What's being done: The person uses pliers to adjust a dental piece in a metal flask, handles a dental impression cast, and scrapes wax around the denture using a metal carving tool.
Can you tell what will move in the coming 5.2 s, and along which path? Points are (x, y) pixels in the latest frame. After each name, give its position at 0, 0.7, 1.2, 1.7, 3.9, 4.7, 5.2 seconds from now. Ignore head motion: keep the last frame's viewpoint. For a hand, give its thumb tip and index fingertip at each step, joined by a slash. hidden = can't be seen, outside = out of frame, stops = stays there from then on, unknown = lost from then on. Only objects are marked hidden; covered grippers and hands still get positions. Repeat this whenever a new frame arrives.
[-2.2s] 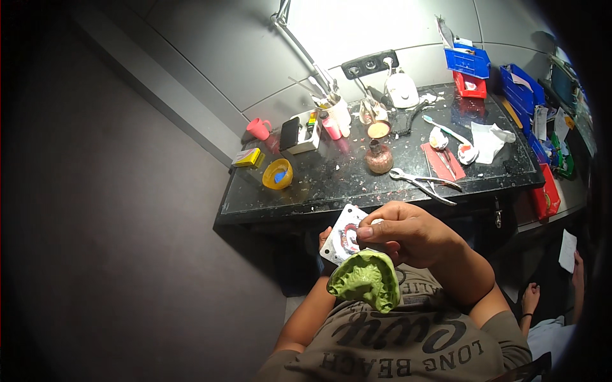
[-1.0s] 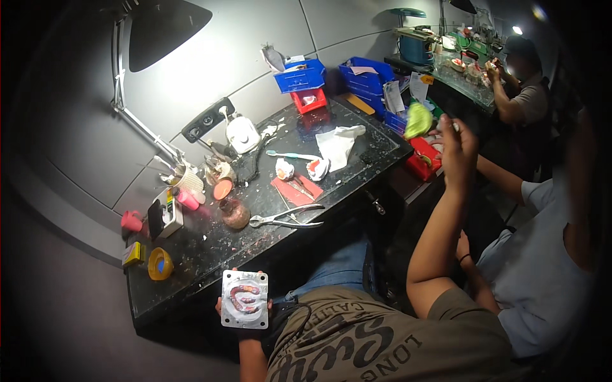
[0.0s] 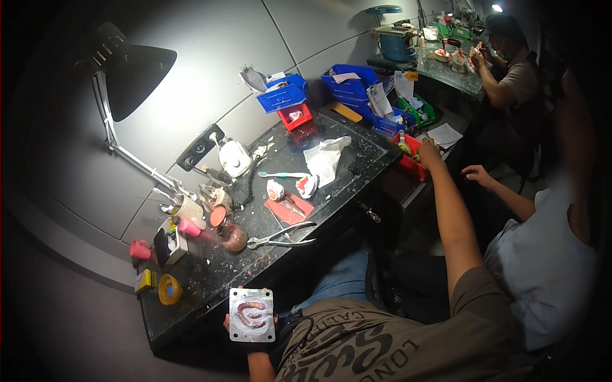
green horseshoe-shaped dental impression tray: (418, 157) (403, 147) (348, 186) (333, 202) (328, 207) (324, 210) (324, 212)
right hand: (423, 159)/(418, 151) (410, 146)/(405, 129) (361, 186)/(348, 159) (346, 203)/(334, 175) (332, 205)/(336, 192) (329, 208)/(329, 197) (332, 208)/(327, 193)

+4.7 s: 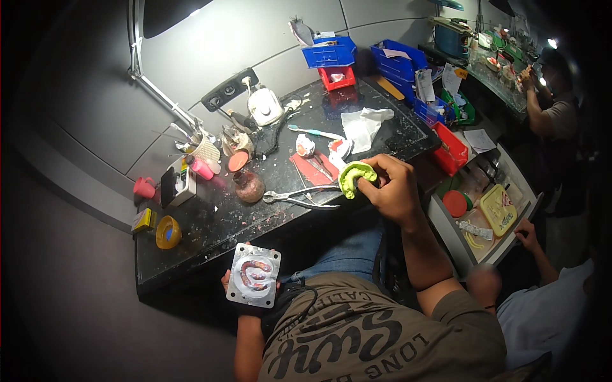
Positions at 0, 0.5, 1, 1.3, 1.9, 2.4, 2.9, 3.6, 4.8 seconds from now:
square metal dental flask with denture: hidden (253, 275) (253, 275) (254, 274) (254, 274) (254, 274) (254, 274) (254, 274) (250, 293)
green horseshoe-shaped dental impression tray: (356, 178) (356, 179) (356, 180) (354, 182) (309, 218) hidden hidden hidden hidden
metal pliers: (294, 197) (294, 197) (294, 197) (294, 197) (294, 197) (289, 226) (303, 271) hidden (329, 270)
right hand: (361, 176)/(364, 165) (365, 177)/(363, 161) (366, 180)/(362, 158) (368, 181)/(362, 159) (323, 199)/(322, 191) (322, 218)/(318, 212) (319, 216)/(320, 214) (318, 216)/(319, 213) (327, 258)/(316, 258)

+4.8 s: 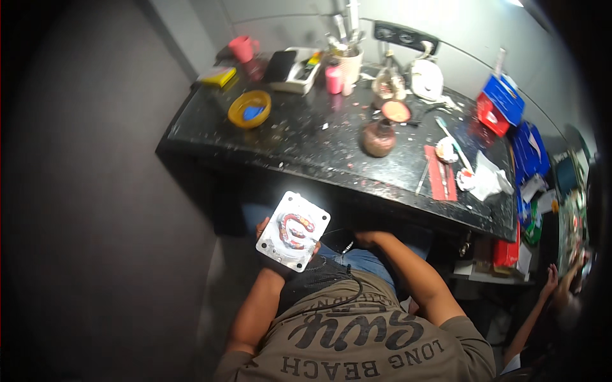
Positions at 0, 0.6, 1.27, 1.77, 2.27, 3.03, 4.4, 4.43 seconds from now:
square metal dental flask with denture: (293, 231) (246, 242) (249, 238) (247, 232) (257, 291) (254, 316) (341, 262) (342, 256)
green horseshoe-shaped dental impression tray: hidden hidden hidden hidden hidden (316, 202) (510, 242) (508, 242)
metal pliers: (346, 248) (353, 231) (474, 150) hidden hidden hidden (440, 175) (440, 175)
left hand: (260, 214)/(300, 199) (221, 243)/(235, 215) (231, 238)/(240, 216) (227, 239)/(242, 204) (246, 290)/(261, 273) (237, 322)/(245, 305) (337, 210)/(361, 216) (340, 205)/(364, 212)
right hand: (353, 237)/(343, 229) (365, 224)/(368, 225) (485, 146)/(487, 140) (325, 211)/(335, 217) (330, 194)/(331, 187) (324, 195)/(321, 199) (505, 249)/(508, 252) (503, 250)/(507, 254)

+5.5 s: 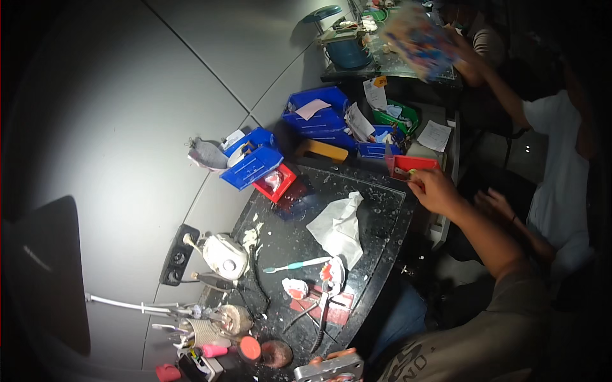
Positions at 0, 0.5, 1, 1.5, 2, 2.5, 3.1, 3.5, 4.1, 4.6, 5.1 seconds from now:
square metal dental flask with denture: (328, 369) (325, 355) (333, 345) outside outside outside (294, 380) outside outside stops
round wax-covered spirit lamp: (275, 354) (275, 354) (275, 354) (275, 354) (272, 349) (291, 356) (281, 355) (289, 357) stops
small metal lamp cap: hidden hidden hidden (261, 351) (261, 351) (279, 351) (270, 349) (296, 307) (306, 332) stops
left hand: (295, 369)/(312, 334) (290, 368)/(309, 319) (295, 354)/(336, 309) outside/(308, 351) outside/(246, 375) outside/(262, 360) outside/(260, 358) outside/(255, 370) outside/(262, 377) stops
right hand: (410, 179)/(415, 177) (412, 180)/(410, 174) (374, 229)/(369, 224) (341, 286)/(336, 282) (287, 358)/(276, 330) (289, 356)/(275, 339) (272, 350)/(269, 337) (299, 307)/(288, 293) (427, 127)/(427, 123) (413, 137)/(411, 134) (375, 160)/(377, 158)

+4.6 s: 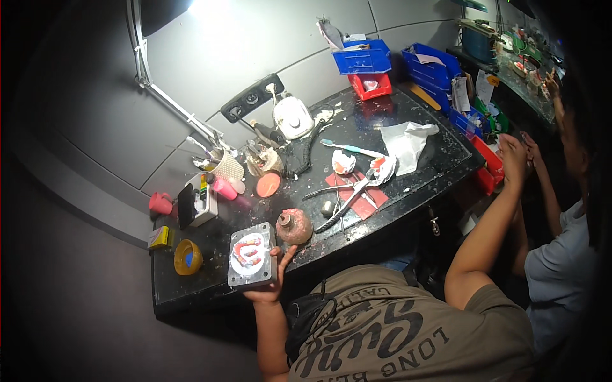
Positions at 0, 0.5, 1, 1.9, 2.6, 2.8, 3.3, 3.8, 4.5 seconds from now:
square metal dental flask with denture: (251, 256) (250, 256) (250, 254) (244, 260) (245, 259) (242, 256) (234, 268) (235, 271) (235, 273)
left hand: (233, 257)/(251, 236) (232, 258)/(249, 237) (234, 256)/(251, 238) (227, 261)/(243, 242) (229, 260)/(245, 242) (227, 258)/(243, 239) (220, 271)/(233, 249) stops
right hand: (499, 134)/(498, 133) (462, 125)/(464, 126) (392, 57)/(400, 50) (338, 70)/(341, 71) (511, 47)/(506, 46) (543, 92)/(539, 84) (503, 66)/(519, 69) (497, 179)/(502, 167) (499, 185)/(500, 174)

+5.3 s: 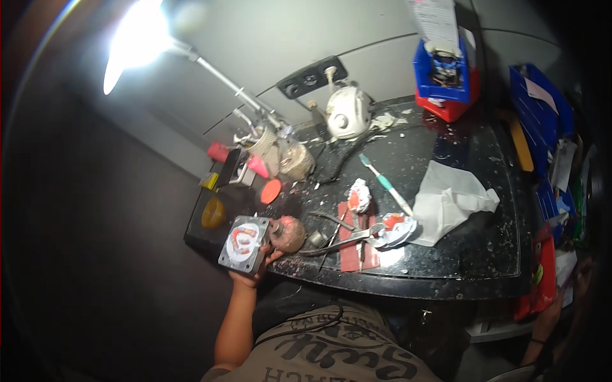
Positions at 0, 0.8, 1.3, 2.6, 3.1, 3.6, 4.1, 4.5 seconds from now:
square metal dental flask with denture: (244, 244) (259, 238) (258, 239) (255, 241) stops
round wax-covered spirit lamp: (287, 234) (287, 234) (287, 234) (290, 220) stops
small metal lamp cap: (318, 239) (318, 239) hidden hidden (324, 233) (349, 192) (339, 187) (336, 190)
red lighter: hidden hidden (239, 242) (290, 217) (290, 217) (290, 217) hidden hidden
right hand: (549, 301)/(558, 289) (471, 93)/(470, 93) (296, 198)/(316, 206) (316, 220)/(317, 187) (329, 235)/(325, 220) (349, 191)/(344, 178) (340, 183)/(342, 171) (344, 185)/(351, 173)

